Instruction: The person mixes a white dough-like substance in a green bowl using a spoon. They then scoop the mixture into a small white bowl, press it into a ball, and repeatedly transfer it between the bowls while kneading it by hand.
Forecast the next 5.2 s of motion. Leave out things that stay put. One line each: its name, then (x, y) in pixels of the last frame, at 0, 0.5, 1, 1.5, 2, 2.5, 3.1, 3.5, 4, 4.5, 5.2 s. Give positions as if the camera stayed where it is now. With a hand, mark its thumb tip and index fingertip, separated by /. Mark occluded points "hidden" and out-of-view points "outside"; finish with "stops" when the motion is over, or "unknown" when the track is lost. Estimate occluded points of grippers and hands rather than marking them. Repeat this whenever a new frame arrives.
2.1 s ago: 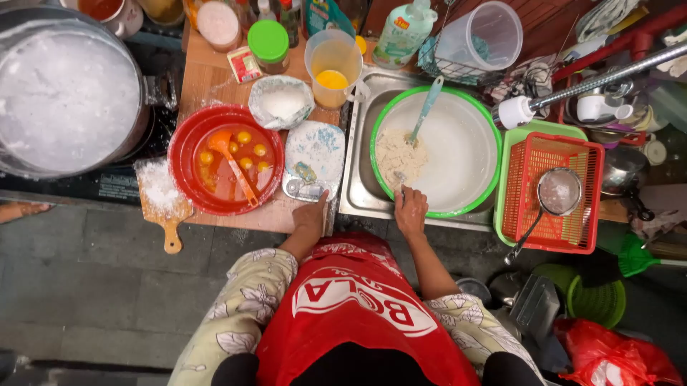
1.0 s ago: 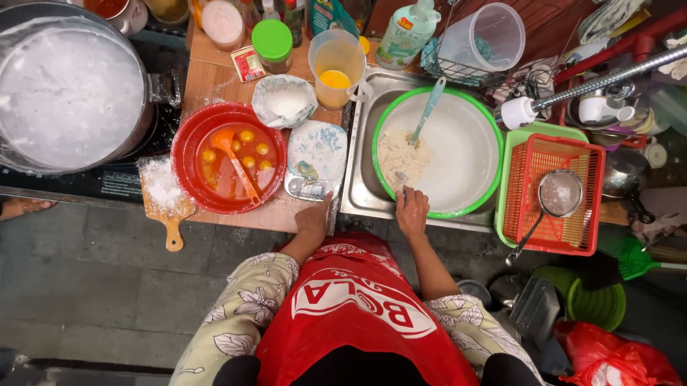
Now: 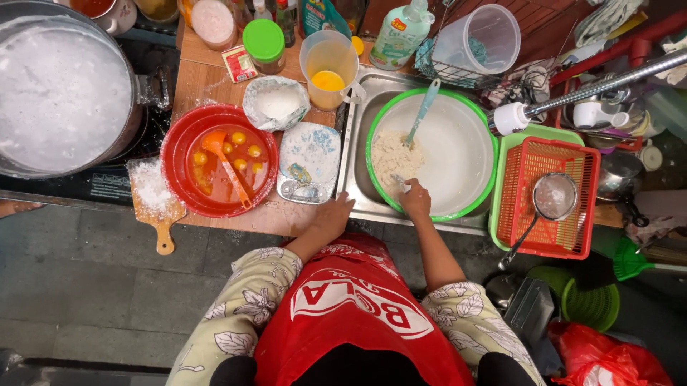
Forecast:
metal spoon: (403, 183) (406, 172) (407, 177) (397, 191) (395, 187) (398, 194) (400, 180) (406, 170) (385, 158) (338, 151) (337, 151)
small lump of dough: hidden hidden hidden hidden hidden hidden hidden (396, 156) (369, 142) (325, 143) (324, 146)
left hand: (340, 219)/(353, 203) (357, 219)/(381, 192) (357, 219)/(380, 191) (357, 222)/(378, 193) (357, 225)/(377, 193) (357, 224)/(377, 194) (356, 219)/(365, 203) (308, 189)/(316, 181) (289, 169)/(290, 156) (306, 182)/(332, 152) (315, 170)/(336, 151)
right hand: (402, 193)/(407, 185) (416, 181)/(414, 182) (415, 183)/(413, 185) (397, 194)/(397, 195) (401, 189)/(395, 189) (403, 197)/(401, 199) (407, 185)/(403, 186) (412, 175)/(409, 175) (388, 166)/(388, 165) (348, 156)/(349, 155) (348, 153)/(349, 154)

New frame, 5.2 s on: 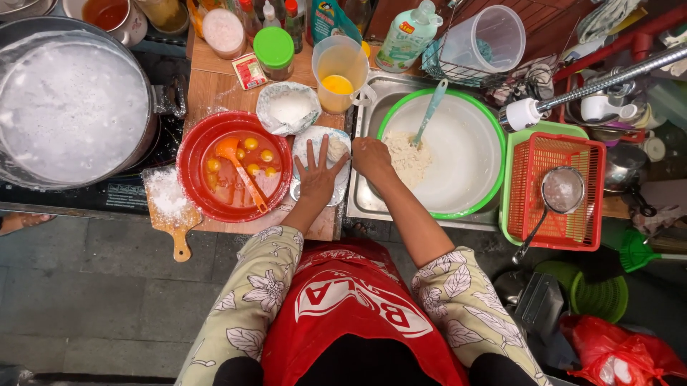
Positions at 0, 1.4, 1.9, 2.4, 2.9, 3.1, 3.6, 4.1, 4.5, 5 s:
metal spoon: (348, 154) (353, 170) (347, 163) (363, 148) (363, 151) (345, 155) (345, 147) (345, 147) (397, 149) (426, 179)
small lump of dough: (336, 150) (324, 154) stops
left hand: (327, 174)/(347, 155) (316, 169)/(328, 152) (317, 175)/(336, 154) (315, 180)/(330, 161) (314, 175)/(323, 160) (310, 177)/(318, 159) (305, 179)/(312, 160) (308, 179)/(316, 160) (306, 176)/(316, 157) (302, 171)/(312, 155)
right hand: (360, 156)/(360, 156) (364, 173)/(364, 176) (357, 167)/(359, 166) (374, 157)/(373, 157) (373, 163)/(373, 159) (351, 165)/(352, 161) (359, 156)/(357, 154) (355, 158)/(357, 154) (403, 161)/(404, 157) (438, 187)/(435, 184)

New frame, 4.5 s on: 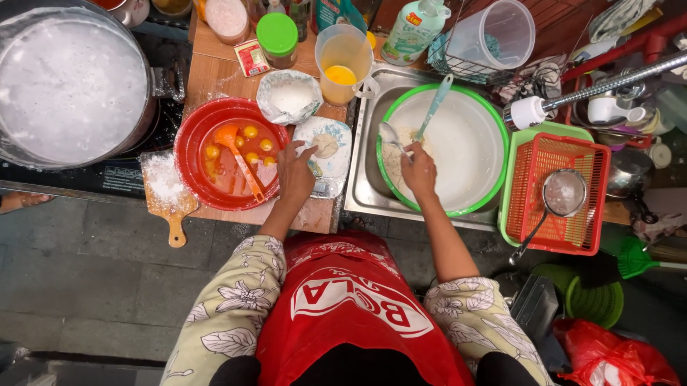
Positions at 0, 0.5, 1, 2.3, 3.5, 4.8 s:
metal spoon: (397, 144) (425, 175) (416, 192) (384, 148) (351, 161) (355, 162)
left hand: (304, 167)/(314, 148) (300, 162)/(311, 146) (299, 162)/(311, 147) (301, 161)/(315, 138) (316, 163)/(331, 147) (309, 166)/(320, 142)
right hand: (403, 156)/(404, 152) (437, 184)/(435, 180) (428, 191)/(425, 196) (395, 158)/(392, 155) (362, 163)/(364, 165) (372, 164)/(371, 167)

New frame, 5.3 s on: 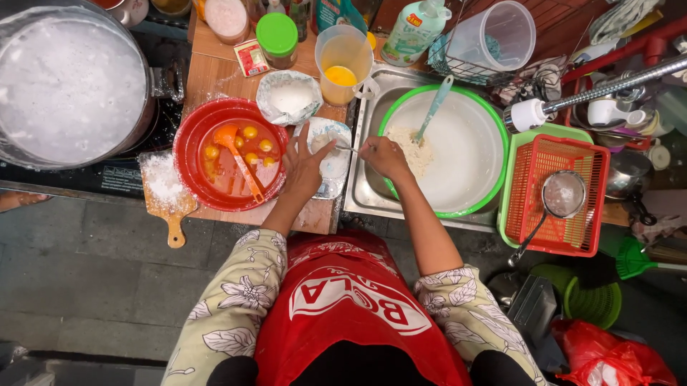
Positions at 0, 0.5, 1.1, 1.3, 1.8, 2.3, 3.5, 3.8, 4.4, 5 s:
metal spoon: (348, 148) (373, 145) (420, 173) (414, 177) (413, 177) (403, 171) (351, 141) (353, 140) (353, 144) (356, 150)
left hand: (313, 170)/(335, 144) (303, 167)/(319, 144) (304, 161)/(317, 144) (304, 161)/(317, 145) (303, 162)/(316, 146) (304, 161)/(317, 146) (298, 163)/(309, 146) (298, 162)/(309, 144) (297, 162)/(308, 144) (309, 173)/(319, 148)
right hand: (361, 153)/(360, 155) (386, 150)/(383, 151) (430, 181)/(428, 176) (423, 184)/(422, 181) (426, 181)/(423, 183) (412, 176)/(410, 176) (364, 152)/(360, 148) (367, 152)/(363, 149) (367, 154)/(363, 152) (369, 159)/(365, 159)

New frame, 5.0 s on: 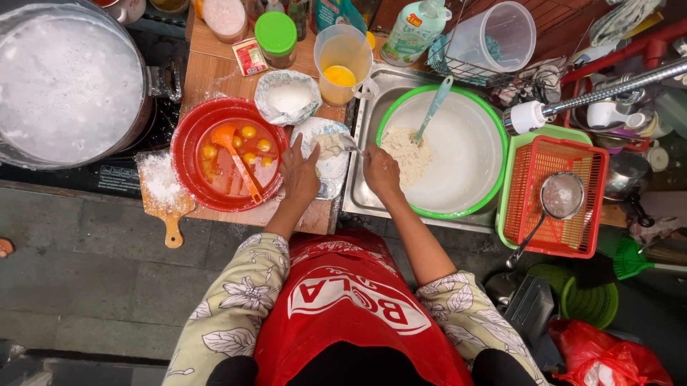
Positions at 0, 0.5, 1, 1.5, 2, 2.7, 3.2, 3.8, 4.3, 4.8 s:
metal spoon: (355, 149) (346, 153) (349, 149) (347, 143) (362, 135) (355, 153) (346, 160) (349, 150) (383, 146) (400, 151)
left hand: (309, 172)/(318, 147) (314, 175)/(321, 147) (313, 176)/(323, 147) (319, 157)/(340, 134) (318, 161)/(338, 143) (314, 169)/(324, 145) (317, 173)/(327, 148) (307, 167)/(319, 139) (338, 157)/(370, 134) (362, 152)/(386, 141)
right hand: (369, 158)/(365, 158) (354, 163)/(352, 163) (361, 158)/(357, 158) (357, 151)/(357, 151) (371, 145)/(369, 143) (363, 161)/(363, 164) (356, 165)/(355, 166) (359, 158)/(359, 159) (392, 158)/(390, 157) (409, 160)/(407, 160)

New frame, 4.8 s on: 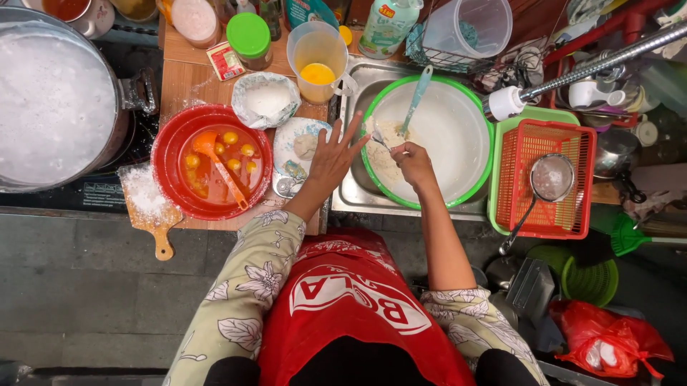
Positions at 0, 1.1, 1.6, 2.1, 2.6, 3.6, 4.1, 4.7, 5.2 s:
metal spoon: (384, 145) (402, 160) (395, 159) hidden hidden hidden (381, 169) stops
left hand: (346, 148)/(368, 136) (319, 135)/(317, 135) (277, 129)/(274, 116) (254, 118)/(236, 94) (255, 118)/(227, 94) (252, 118)/(226, 98) (258, 136)/(228, 109) (264, 141)/(233, 113) (266, 143)/(238, 116)
right hand: (394, 153)/(392, 153) (411, 170)/(409, 166) (393, 171)/(396, 166) (334, 112)/(330, 104) (268, 120)/(259, 102) (289, 115)/(287, 105) (305, 160)/(295, 151) (316, 149)/(308, 129) (323, 173)/(300, 154)

